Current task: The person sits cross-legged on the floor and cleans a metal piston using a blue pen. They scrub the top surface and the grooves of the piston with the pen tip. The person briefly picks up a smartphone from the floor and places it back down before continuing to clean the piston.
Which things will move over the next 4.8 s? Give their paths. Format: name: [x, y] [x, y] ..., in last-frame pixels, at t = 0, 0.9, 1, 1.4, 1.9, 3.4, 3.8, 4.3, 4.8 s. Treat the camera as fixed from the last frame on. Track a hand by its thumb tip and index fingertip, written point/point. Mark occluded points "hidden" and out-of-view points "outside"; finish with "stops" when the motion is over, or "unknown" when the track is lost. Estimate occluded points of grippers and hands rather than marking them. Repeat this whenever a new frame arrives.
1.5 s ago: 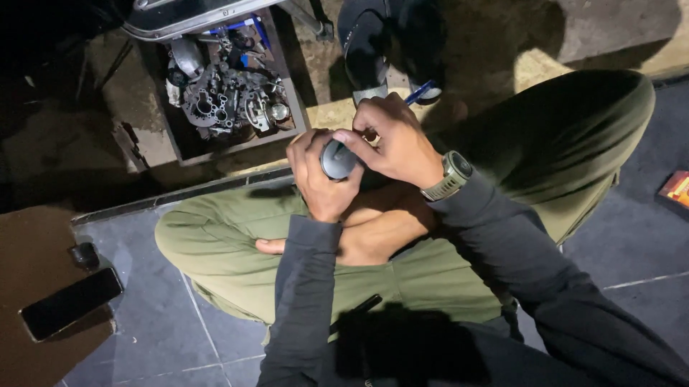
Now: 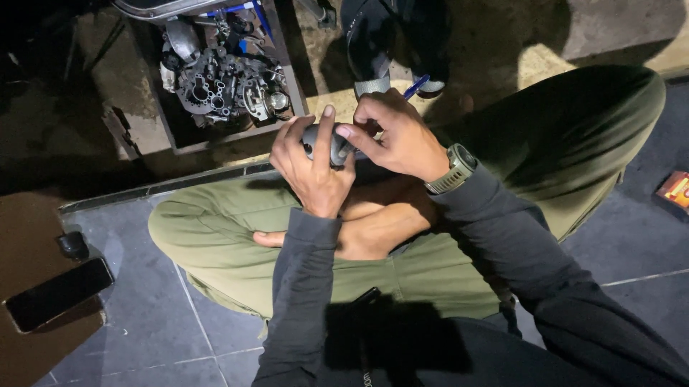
left hand: [340, 135]/[332, 111] [351, 141]/[315, 116] [351, 142]/[317, 117] [348, 143]/[323, 120] [354, 146]/[331, 124] [354, 154]/[334, 120] [357, 151]/[332, 121] [356, 146]/[330, 119] [355, 144]/[322, 115]
right hand: [342, 127]/[363, 130] [348, 109]/[367, 120] [347, 109]/[367, 120] [346, 112]/[371, 119] [343, 118]/[367, 121] [341, 127]/[361, 125] [342, 115]/[371, 119] [347, 109]/[371, 114] [342, 118]/[368, 121]

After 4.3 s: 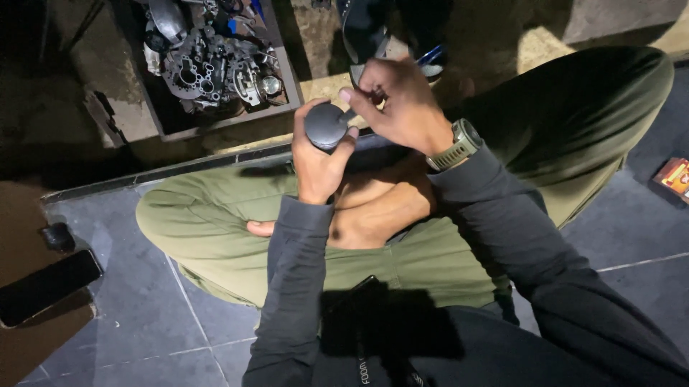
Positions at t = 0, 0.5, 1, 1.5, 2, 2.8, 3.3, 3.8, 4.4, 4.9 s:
grey metal piston: [325, 127] [324, 126] [325, 124] [322, 124] [320, 121] stops
blue pen-like scraping tool: [391, 86] [383, 90] [388, 87] [389, 86] [382, 90] [379, 91] [380, 91] [376, 99] [373, 101] [378, 100]
left hand: [353, 131]/[326, 103] [352, 129]/[317, 99] [352, 130]/[320, 99] [351, 127]/[318, 100] [347, 127]/[307, 95] [343, 120]/[303, 94] [344, 122]/[306, 95] stops
right hand: [343, 92]/[369, 97] [339, 102]/[365, 105] [342, 96]/[365, 100] [344, 87]/[372, 95] [345, 94]/[359, 100] [348, 100]/[357, 96] [347, 102]/[355, 96] [345, 104]/[340, 97] [340, 118]/[334, 103] [345, 107]/[340, 97]

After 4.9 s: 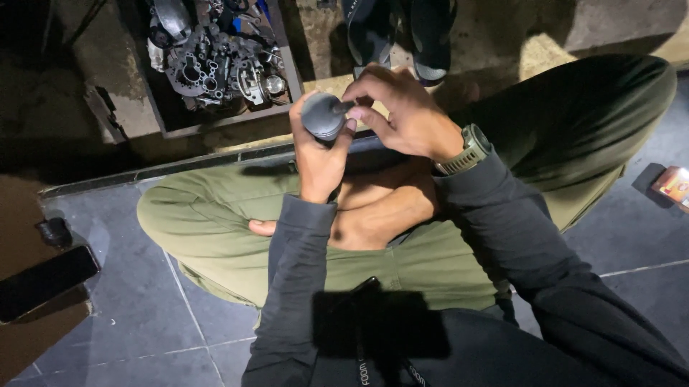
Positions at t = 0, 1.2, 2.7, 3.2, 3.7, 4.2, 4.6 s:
blue pen-like scraping tool: [385, 101] [386, 107] [384, 118] [387, 112] [385, 113] [384, 122] [383, 121]
right hand: [352, 107]/[347, 98] [347, 117]/[347, 105] [352, 124]/[348, 110] [351, 118]/[353, 107] [352, 113]/[349, 106] [352, 125]/[354, 116] [353, 126]/[352, 116]

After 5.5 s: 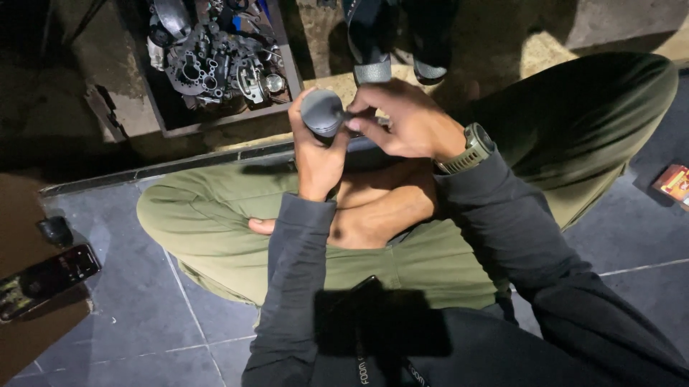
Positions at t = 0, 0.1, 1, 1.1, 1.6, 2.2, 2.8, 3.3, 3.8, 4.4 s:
right hand: [351, 123]/[355, 113] [352, 124]/[354, 114] [348, 126]/[349, 113] [350, 113]/[350, 104] [350, 129]/[351, 116] [352, 128]/[353, 119] [353, 124]/[353, 117] [365, 115]/[360, 108] [357, 121]/[356, 116] [353, 126]/[352, 122]

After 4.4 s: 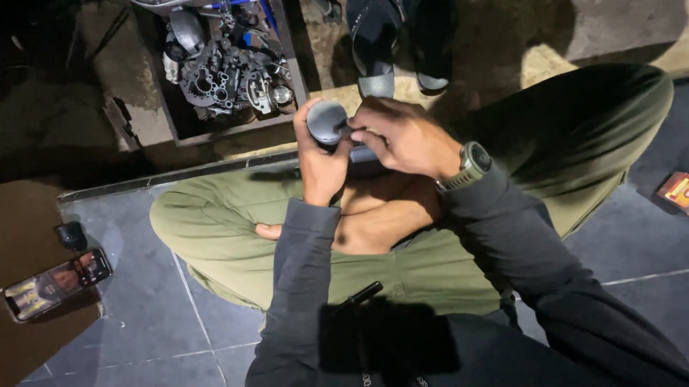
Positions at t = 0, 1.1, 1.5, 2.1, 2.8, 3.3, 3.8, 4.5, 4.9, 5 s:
grey metal piston: [327, 124] [333, 124] [327, 121] [329, 121] [336, 123] [335, 123] [340, 121] stops
blue pen-like scraping tool: [386, 120] [390, 104] [388, 97] [378, 94] [375, 90] [396, 75] [382, 82] [371, 94] stops
left hand: [350, 134]/[317, 97] [356, 133]/[322, 98] [350, 131]/[319, 100] [351, 126]/[322, 96] [353, 131]/[330, 100] [355, 129]/[329, 100] [356, 132]/[335, 99] stops
right hand: [355, 134]/[355, 130] [362, 116]/[360, 110] [360, 114]/[356, 104] [357, 118]/[351, 102] [349, 124]/[346, 108] [365, 106]/[366, 85] [355, 115]/[354, 97] [350, 121]/[349, 101] [351, 124]/[348, 104] [349, 127]/[346, 107]

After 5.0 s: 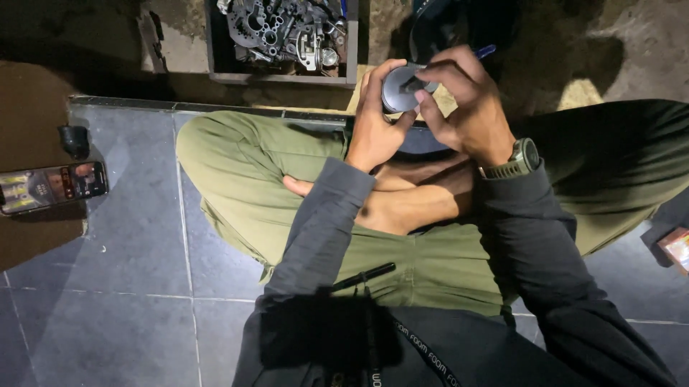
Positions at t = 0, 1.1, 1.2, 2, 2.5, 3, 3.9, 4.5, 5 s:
grey metal piston: [404, 89] [402, 90] [401, 91] [400, 92] [404, 92] [410, 96] [429, 89] [435, 86] [443, 81]
blue pen-like scraping tool: [449, 69] [459, 68] [455, 72] [450, 82] [465, 86] [454, 93] [468, 94] [475, 92] [483, 89]
left hand: [413, 107]/[403, 66] [418, 106]/[402, 63] [417, 105]/[399, 62] [414, 103]/[401, 64] [419, 108]/[403, 65] [404, 112]/[402, 67] [83, 189]/[75, 197] [111, 185]/[76, 191] [91, 202]/[73, 215]
right hand: [421, 93]/[421, 73] [432, 80]/[431, 64] [426, 86]/[423, 70] [419, 92]/[416, 78] [428, 85]/[423, 67] [396, 119]/[407, 71] [421, 103]/[435, 57] [427, 100]/[443, 55] [440, 97]/[454, 52]

